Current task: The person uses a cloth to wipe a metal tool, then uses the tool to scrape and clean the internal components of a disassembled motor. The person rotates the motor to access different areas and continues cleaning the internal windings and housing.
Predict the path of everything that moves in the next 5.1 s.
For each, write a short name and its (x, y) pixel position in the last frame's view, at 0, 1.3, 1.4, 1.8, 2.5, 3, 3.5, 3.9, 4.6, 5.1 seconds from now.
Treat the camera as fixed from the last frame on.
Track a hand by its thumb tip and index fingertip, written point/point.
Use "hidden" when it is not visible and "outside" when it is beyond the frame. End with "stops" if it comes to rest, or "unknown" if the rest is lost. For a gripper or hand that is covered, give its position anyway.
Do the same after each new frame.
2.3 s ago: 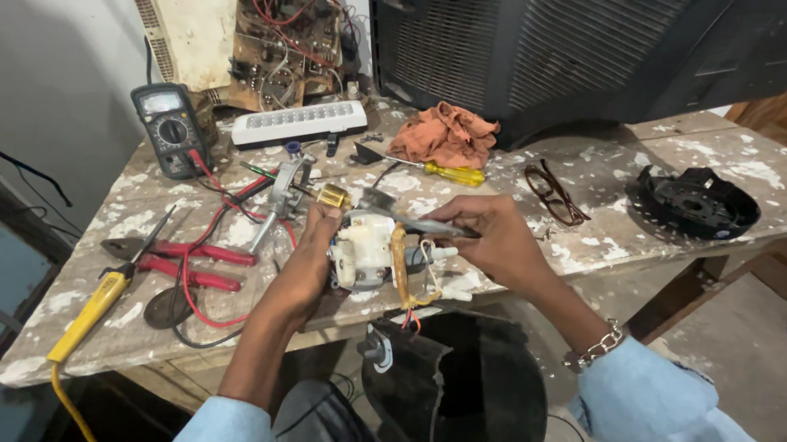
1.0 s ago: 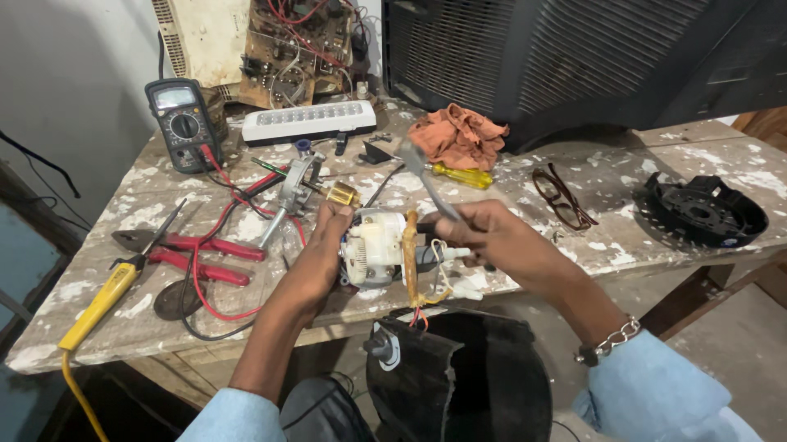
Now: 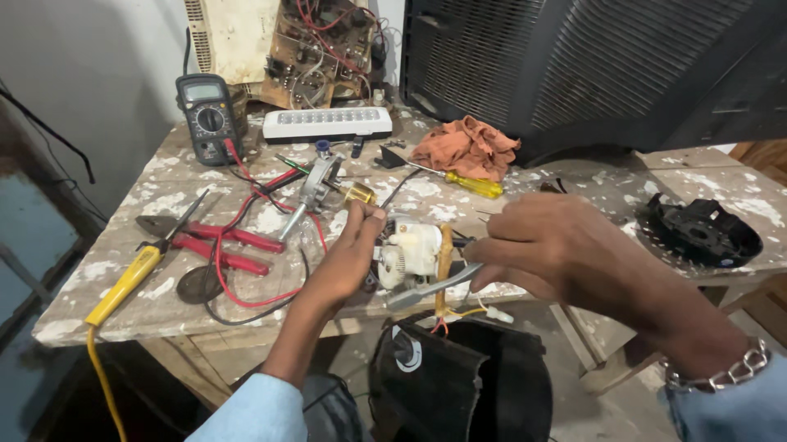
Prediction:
grey toothbrush: (462, 276) (445, 200) (448, 210) (445, 241) (455, 247) (427, 257) (430, 258) (456, 258) (464, 256) (467, 266)
right hand: (479, 268)/(475, 256) (443, 209)/(446, 208) (457, 210)/(456, 206) (456, 225)/(453, 222) (464, 240)/(449, 234) (450, 257)/(442, 245) (455, 263)/(449, 245) (471, 258)/(466, 240) (470, 254)/(468, 241) (468, 268)/(465, 250)

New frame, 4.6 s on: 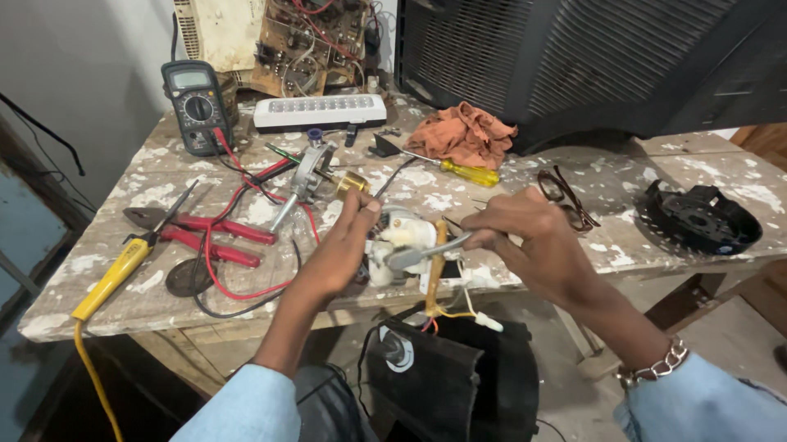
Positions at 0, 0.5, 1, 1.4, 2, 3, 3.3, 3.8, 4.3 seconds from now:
grey toothbrush: (457, 243) (460, 253) (459, 247) (462, 248) (457, 261) (465, 258) (477, 256) (478, 200) (460, 210)
metal motor end housing with white gearbox: (401, 244) (401, 245) (397, 245) (400, 246) (404, 249) (404, 252) (402, 249) (407, 249) (411, 257)
right hand: (463, 241)/(461, 229) (461, 255)/(458, 237) (472, 249)/(472, 243) (467, 251)/(469, 244) (473, 269)/(484, 264) (477, 268)/(499, 253) (515, 254)/(514, 243) (517, 193)/(510, 175) (490, 226)/(513, 212)

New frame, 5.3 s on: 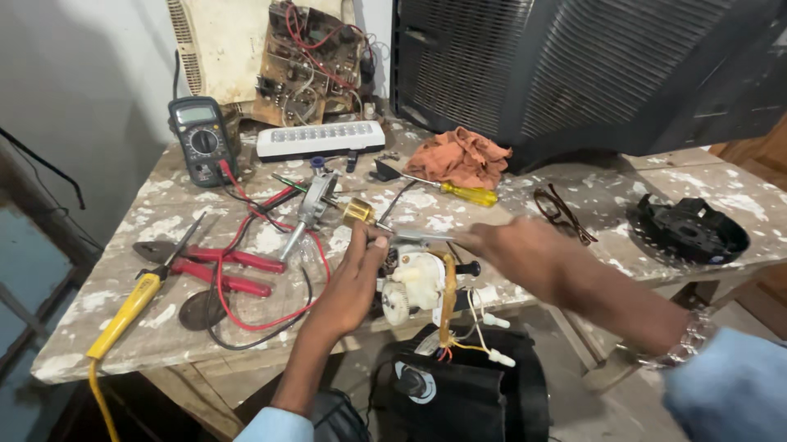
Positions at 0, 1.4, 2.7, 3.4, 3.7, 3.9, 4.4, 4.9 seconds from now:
grey toothbrush: (455, 238) (521, 404) (547, 191) (525, 235) (528, 153) (515, 175) (506, 148) (499, 191)
metal motor end housing with white gearbox: (413, 282) (409, 269) (400, 231) (409, 153) (444, 197) (450, 191) (411, 161) (391, 187)
motor stator with copper windings: hidden hidden (375, 270) (358, 73) (425, 97) (459, 80) (470, 103) (442, 126)
black plastic motor casing with dial: (460, 390) (460, 390) (544, 283) (468, 298) (491, 322) (477, 330) (446, 306) (371, 293)
left hand: (379, 243)/(377, 240) (380, 233)/(378, 239) (366, 212)/(368, 218) (387, 112)/(358, 77) (455, 179)/(421, 115) (479, 202)/(474, 139) (489, 203)/(432, 3) (469, 215)/(381, 69)
right hand: (483, 243)/(481, 237) (535, 430)/(537, 381) (567, 223)/(584, 227) (526, 266)/(529, 279) (498, 212)/(501, 163) (467, 237)/(467, 157) (436, 206)/(454, 163) (487, 215)/(500, 176)

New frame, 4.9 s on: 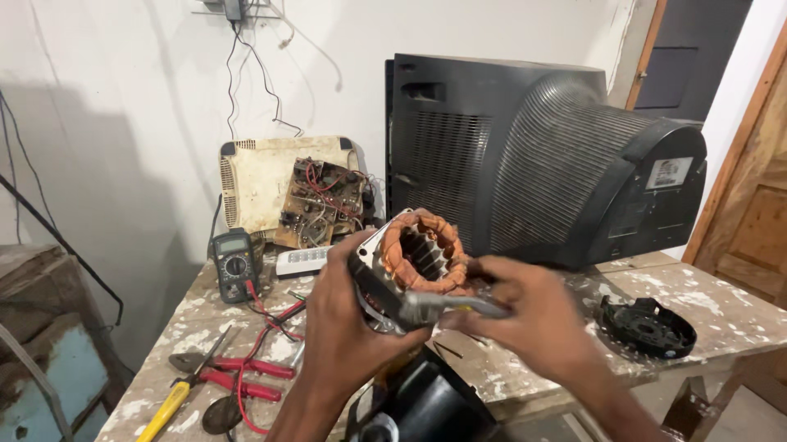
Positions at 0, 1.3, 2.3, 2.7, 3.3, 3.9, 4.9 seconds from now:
grey toothbrush: (467, 303) (471, 329) (474, 203) (451, 238) (471, 246) (507, 272) (510, 237)
metal motor end housing with white gearbox: (379, 307) (371, 262) (364, 268) (378, 274) (379, 285) (387, 286) (378, 310)
motor stator with copper windings: (412, 263) (417, 287) (402, 259) (415, 265) (429, 276) (451, 284) (457, 270)
left hand: (438, 325)/(369, 230) (428, 330)/(383, 255) (404, 305)/(371, 230) (397, 304)/(377, 232) (400, 316)/(375, 240) (407, 325)/(388, 241) (372, 341)/(378, 290)
right hand: (459, 324)/(468, 291) (500, 361)/(520, 378) (443, 289)/(451, 233) (411, 285)/(420, 270) (424, 305)/(428, 268) (452, 319)/(453, 257) (474, 275)/(464, 238)

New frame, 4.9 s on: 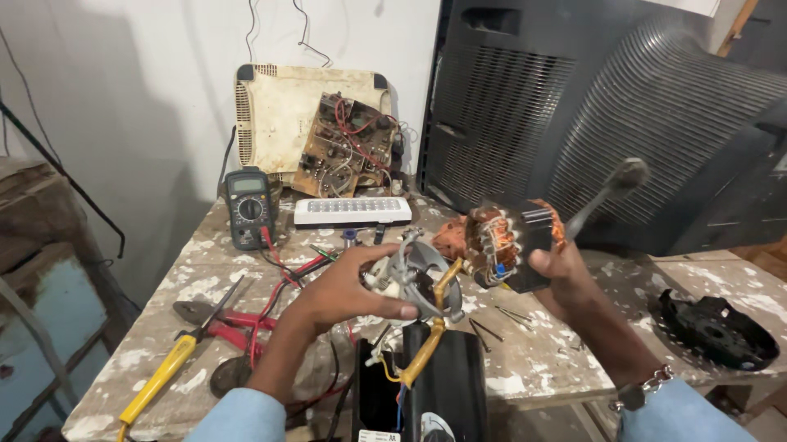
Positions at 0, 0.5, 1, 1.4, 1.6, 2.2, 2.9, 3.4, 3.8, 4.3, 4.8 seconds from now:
grey toothbrush: (585, 212) (685, 162) (648, 62) (635, 191) (630, 232) (548, 305) (555, 326) (548, 333) (578, 274) (444, 305) (435, 320)
metal motor end housing with white gearbox: (416, 280) (427, 265) (413, 196) (406, 236) (405, 242) (407, 234) (435, 253) (418, 268) (427, 264) stops
motor stator with copper windings: (516, 246) (563, 195) (540, 94) (530, 196) (532, 229) (494, 293) (509, 318) (505, 326) (504, 348) stops
left hand: (410, 316)/(415, 256) (415, 321)/(414, 212) (401, 253)/(407, 175) (394, 286)/(390, 196) (395, 292)/(379, 205) (394, 279)/(406, 211) (416, 305)/(420, 219) (405, 317)/(387, 230) (417, 313)/(400, 226) (416, 308)/(403, 225) (425, 311)/(408, 231)
right hand: (537, 253)/(520, 207) (603, 239)/(573, 156) (567, 142)/(551, 72) (548, 252)/(523, 198) (511, 281)/(520, 236) (469, 345)/(493, 283) (489, 368)/(510, 316) (501, 378)/(531, 310) (577, 349)/(574, 316) (483, 367)/(476, 317) (465, 378)/(456, 312)

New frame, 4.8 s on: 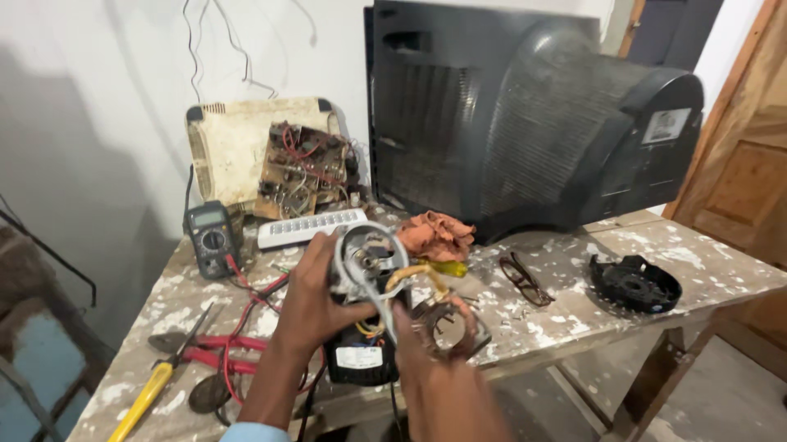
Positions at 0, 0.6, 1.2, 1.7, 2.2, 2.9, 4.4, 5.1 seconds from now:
grey toothbrush: (384, 312) (394, 294) (408, 314) (395, 305) (393, 316) (399, 311) (393, 289) (403, 284)
right hand: (415, 358)/(400, 302) (411, 348)/(408, 294) (428, 363)/(422, 307) (412, 365)/(412, 306) (410, 361)/(408, 296) (411, 351)/(412, 290) (407, 347)/(406, 293) (416, 341)/(420, 295)

